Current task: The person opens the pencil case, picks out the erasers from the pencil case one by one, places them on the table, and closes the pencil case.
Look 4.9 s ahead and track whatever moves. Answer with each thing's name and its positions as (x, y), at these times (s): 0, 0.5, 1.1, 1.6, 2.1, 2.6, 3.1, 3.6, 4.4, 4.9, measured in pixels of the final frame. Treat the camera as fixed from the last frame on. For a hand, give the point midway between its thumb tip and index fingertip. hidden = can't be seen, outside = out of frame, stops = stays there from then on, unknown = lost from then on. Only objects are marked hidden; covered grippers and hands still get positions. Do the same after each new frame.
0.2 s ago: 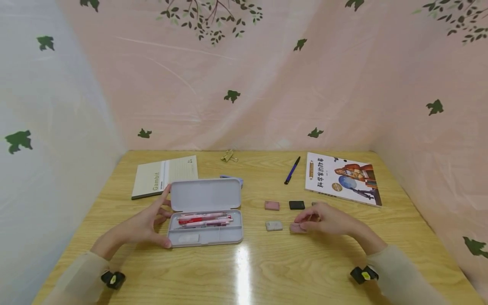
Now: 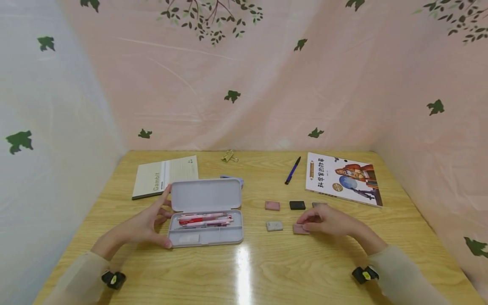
white eraser: (189, 238) (189, 238) (189, 238) (189, 238) (188, 238) (189, 239) (209, 229) (261, 216) (325, 224) (326, 225)
right hand: (301, 225) (296, 213) (234, 216) (196, 235) (194, 240) (195, 237) (216, 227) (267, 211) (329, 219) (329, 212)

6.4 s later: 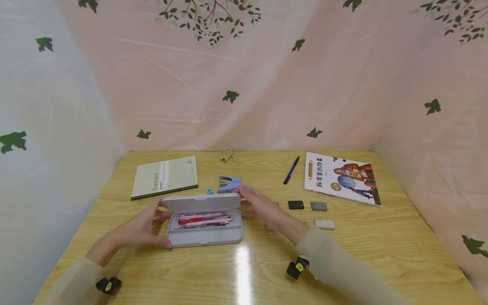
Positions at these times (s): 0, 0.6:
right hand: (236, 191) (231, 220)

